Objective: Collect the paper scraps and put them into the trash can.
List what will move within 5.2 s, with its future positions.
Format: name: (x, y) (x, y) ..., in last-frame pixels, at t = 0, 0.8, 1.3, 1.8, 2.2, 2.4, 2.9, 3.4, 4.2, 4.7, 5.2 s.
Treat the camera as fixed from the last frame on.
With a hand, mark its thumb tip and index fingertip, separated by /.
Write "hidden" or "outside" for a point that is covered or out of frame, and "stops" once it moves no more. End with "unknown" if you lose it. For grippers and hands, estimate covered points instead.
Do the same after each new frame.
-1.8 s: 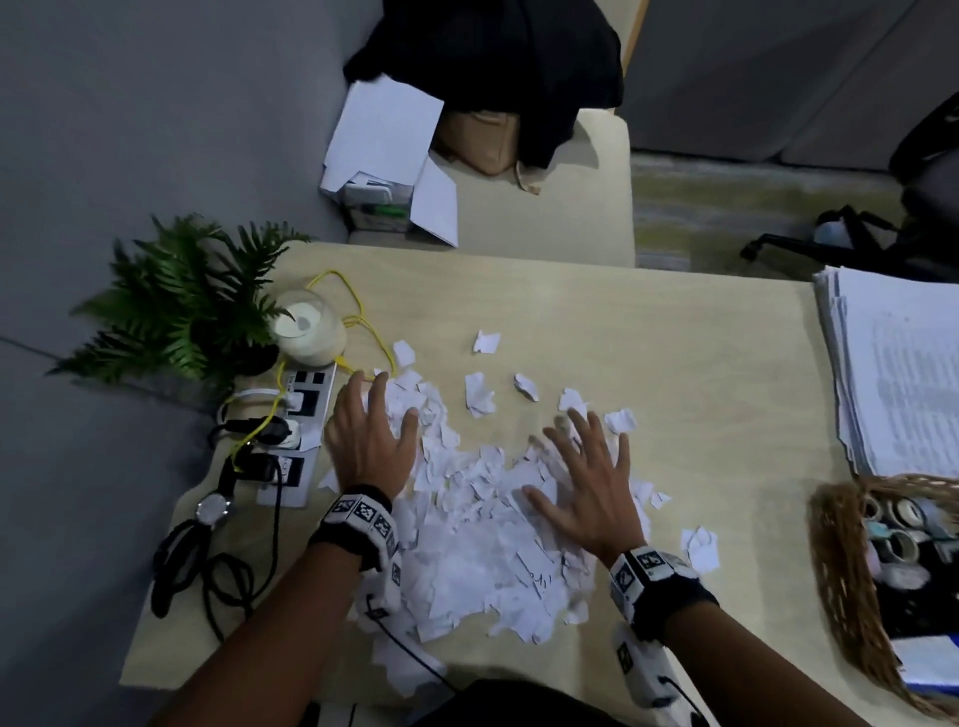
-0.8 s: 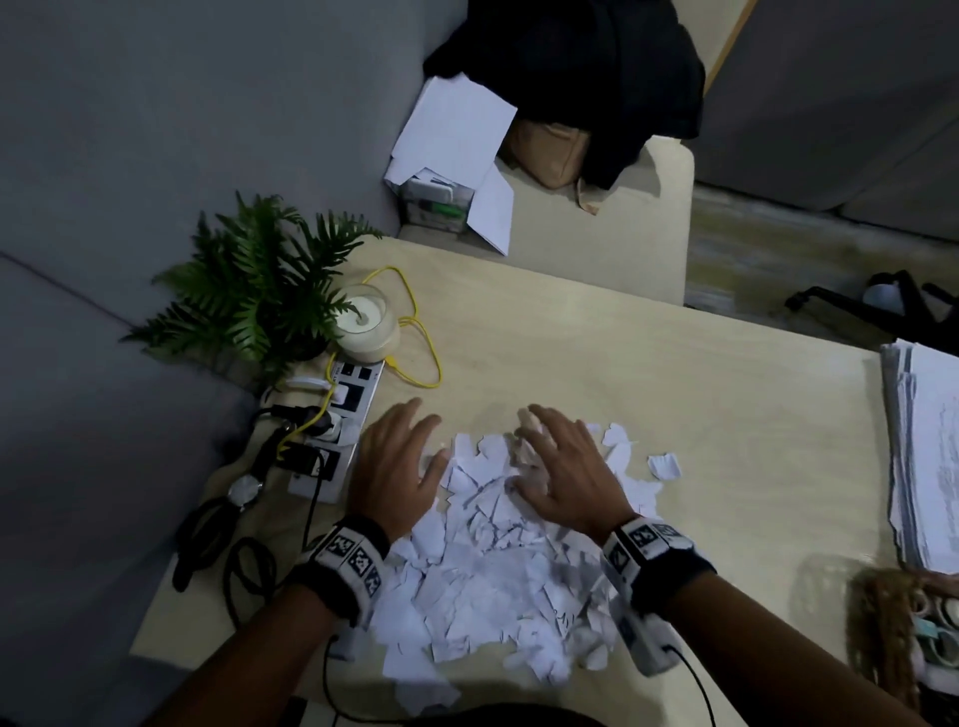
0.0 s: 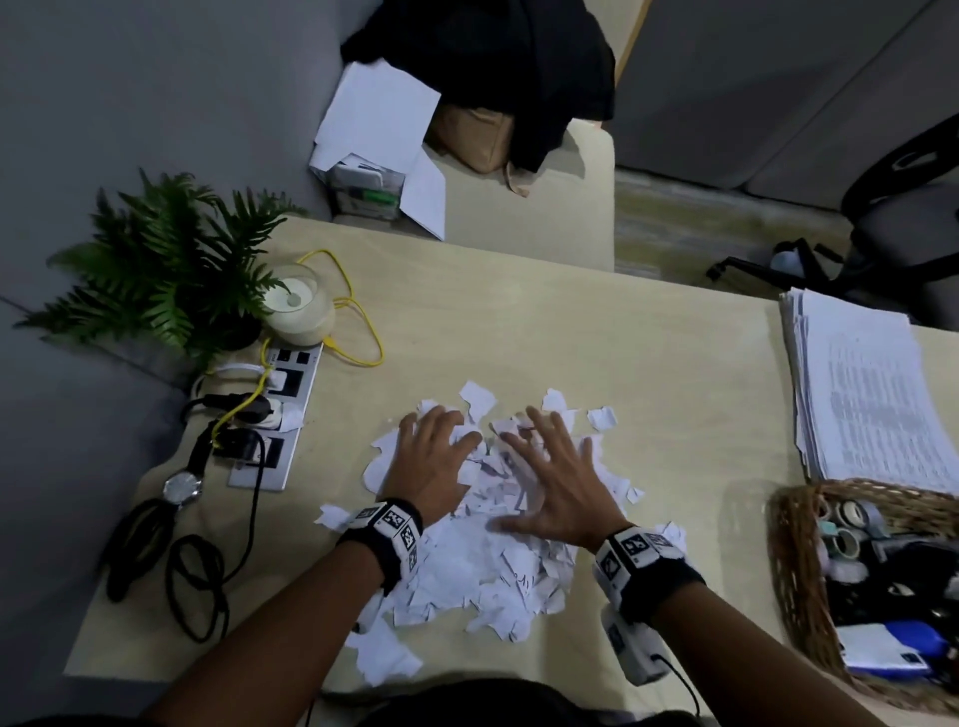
torn white paper scraps: (482, 532) (503, 496) (510, 496) (504, 507) (537, 496) (575, 503) outside outside (704, 719) (574, 510) (574, 510)
left hand: (463, 499)/(471, 449) (495, 386)/(481, 388) (564, 485)/(550, 418) (494, 467)/(524, 443) (582, 409)/(585, 422) (680, 438)/(673, 461) outside outside/(809, 715) (831, 724)/(792, 700) outside (608, 456)/(613, 448)
right hand: (491, 523)/(504, 432) (611, 437)/(609, 427) (564, 514)/(592, 437) (629, 517)/(614, 483) (715, 462)/(704, 467) (790, 520)/(766, 499) outside outside outside outside (682, 546)/(702, 502)

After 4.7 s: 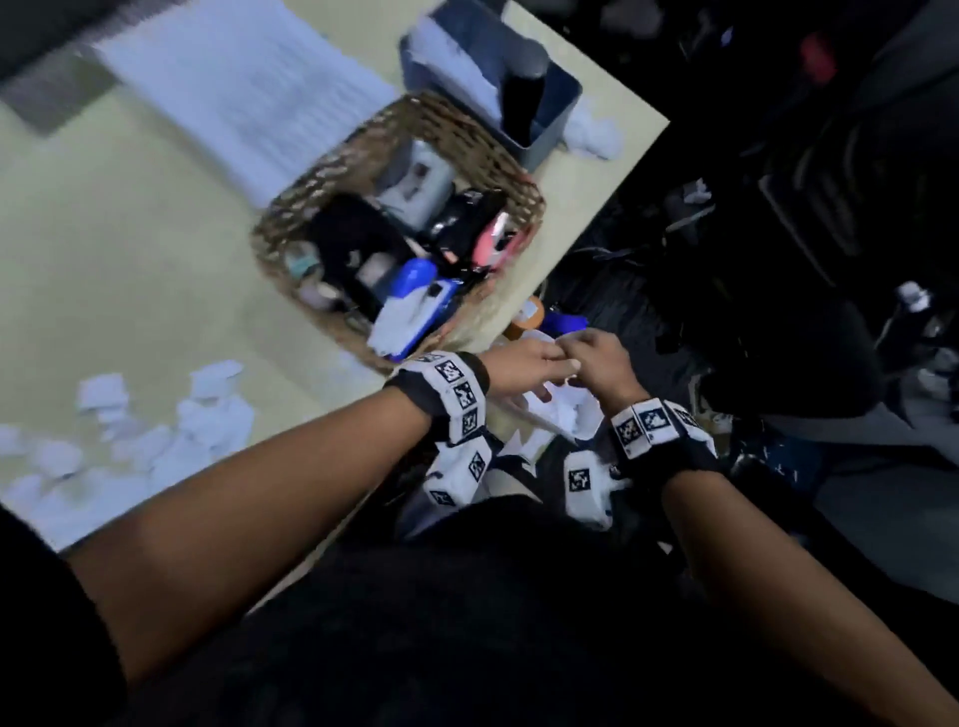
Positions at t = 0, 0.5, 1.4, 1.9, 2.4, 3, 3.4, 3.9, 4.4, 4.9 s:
torn white paper scraps: (127, 457) (127, 457) (137, 548) (153, 520) (161, 510) (152, 506) (166, 508) (139, 520) (130, 525) (146, 520)
left hand: (576, 363)/(569, 376) outside outside outside outside outside (23, 484)/(10, 489) outside outside outside
right hand: (552, 338)/(550, 349) (152, 447)/(158, 381) (224, 394)/(292, 348) (109, 479)/(113, 429) (191, 438)/(180, 435) (152, 434)/(162, 407) (180, 427)/(176, 416) (158, 425)/(158, 389) (119, 360)/(138, 363) (71, 411)/(93, 373)

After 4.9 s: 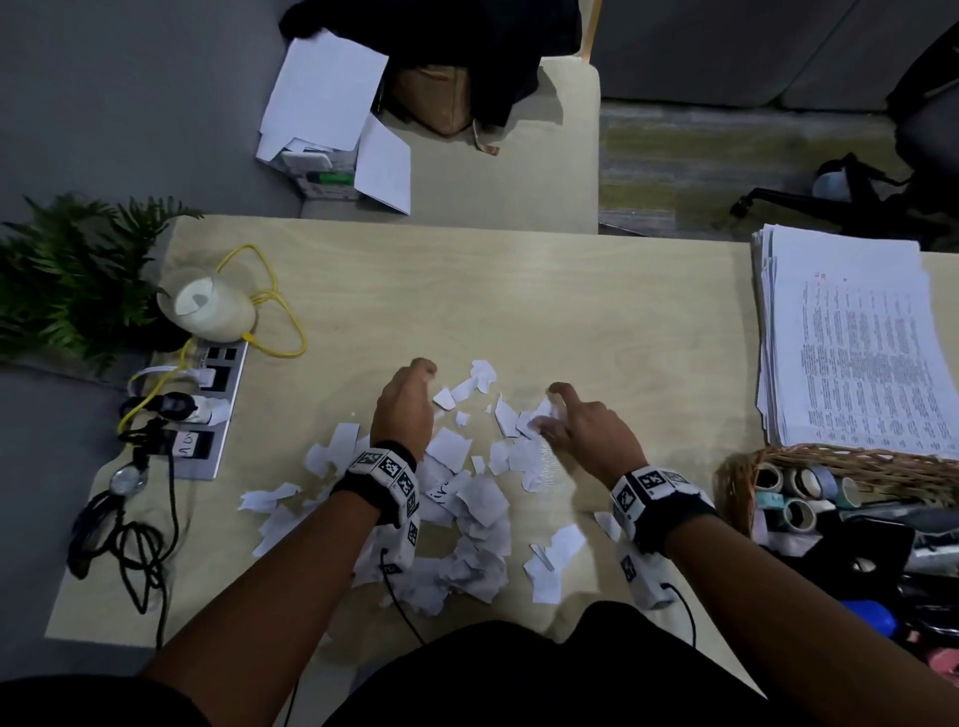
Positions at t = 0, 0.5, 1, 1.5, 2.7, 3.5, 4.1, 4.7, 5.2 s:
torn white paper scraps: (462, 487) (466, 492) (470, 496) (472, 498) (476, 504) (476, 497) (625, 529) (736, 708) (728, 698)
left hand: (418, 389)/(429, 375) (445, 396)/(441, 412) (461, 378)/(454, 372) (444, 382)/(456, 380) (476, 379)/(474, 389) (458, 442)/(464, 429) (696, 597)/(638, 589) outside (821, 700)/(776, 690)
right hand: (535, 418)/(557, 399) (546, 424)/(544, 420) (556, 401)/(548, 400) (558, 417)/(553, 430) (527, 441)/(548, 431) (532, 558)/(563, 539) (712, 640)/(700, 655) outside outside

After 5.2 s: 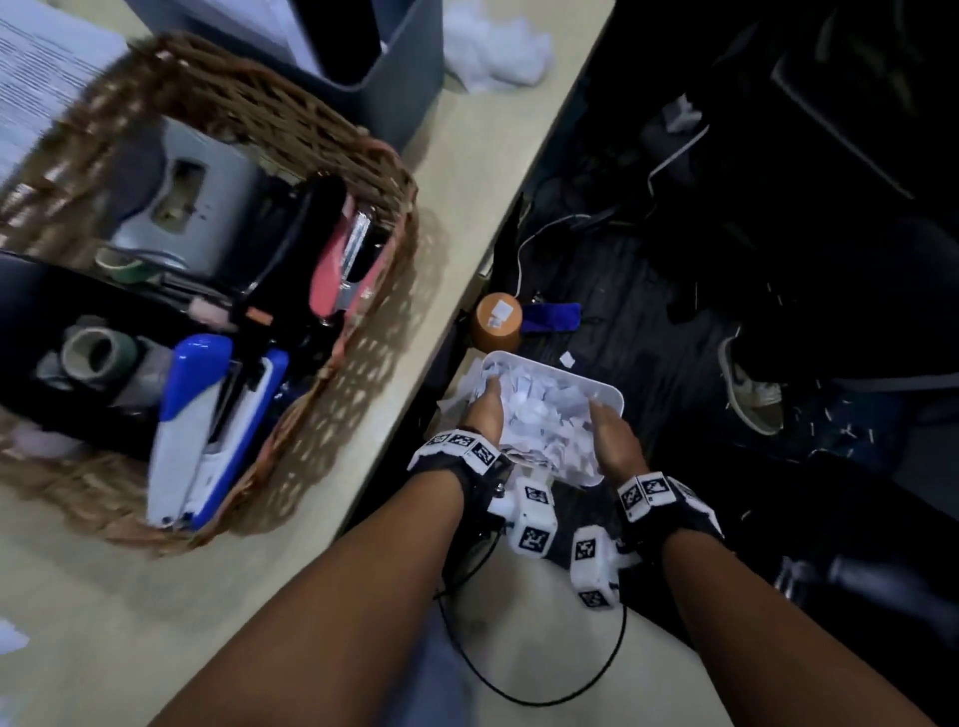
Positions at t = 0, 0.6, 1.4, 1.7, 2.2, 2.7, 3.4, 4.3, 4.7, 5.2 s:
torn white paper scraps: (542, 420) outside outside outside outside outside outside outside outside outside
left hand: (502, 372)/(502, 399) (367, 504)/(400, 501) outside outside outside outside outside outside outside outside
right hand: (593, 399)/(584, 402) (548, 389)/(543, 393) outside outside outside outside outside outside outside outside

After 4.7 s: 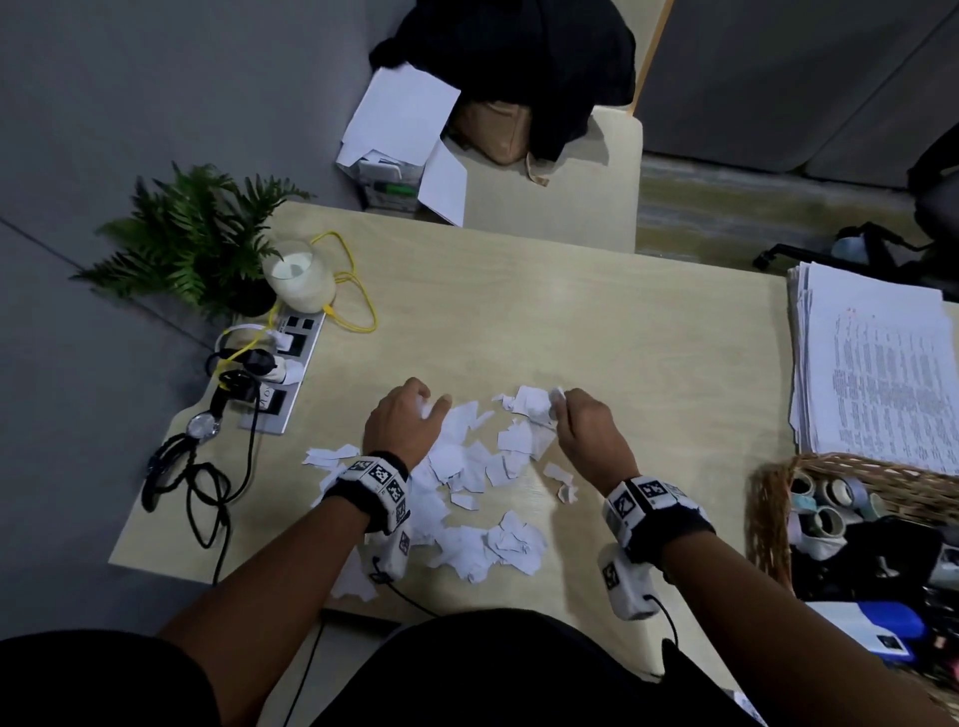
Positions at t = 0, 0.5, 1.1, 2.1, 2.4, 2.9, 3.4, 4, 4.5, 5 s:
torn white paper scraps: (465, 472) (457, 476) (466, 462) (608, 413) (863, 635) outside outside (496, 489) (418, 502) (385, 480)
left hand: (448, 399)/(429, 402) (441, 406)/(439, 425) (472, 348)/(445, 333) (563, 372)/(567, 374) (851, 628)/(839, 635) outside outside/(814, 716) (785, 690)/(749, 678) (387, 458)/(395, 460) (363, 504)/(360, 450)
right hand: (563, 403)/(556, 413) (526, 413)/(544, 396) (521, 389)/(557, 396) (692, 461)/(676, 444) (866, 640)/(844, 653) outside outside (727, 719)/(718, 721) (468, 500)/(451, 476) (410, 516)/(397, 482)

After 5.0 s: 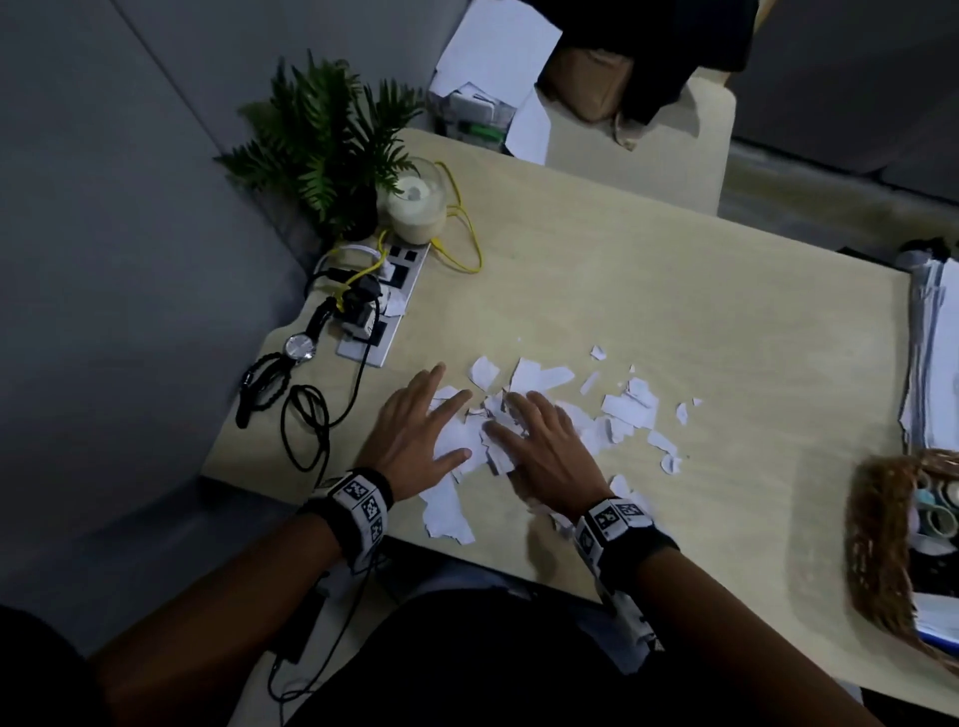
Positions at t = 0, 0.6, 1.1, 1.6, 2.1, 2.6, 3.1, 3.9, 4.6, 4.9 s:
torn white paper scraps: (487, 427) (572, 419) (617, 413) outside outside (765, 719) (601, 437) (601, 437) (590, 448) (596, 427)
left hand: (464, 448)/(464, 394) (453, 387)/(484, 369) (580, 373)/(578, 377) outside outside outside/(847, 701) outside (442, 398)/(457, 395) (530, 400)/(495, 334) (543, 377)/(529, 331)
right hand: (513, 466)/(498, 431) (599, 406)/(582, 380) (706, 405)/(715, 417) outside outside outside outside (475, 506)/(455, 483) (586, 509)/(618, 432) (587, 463)/(623, 408)

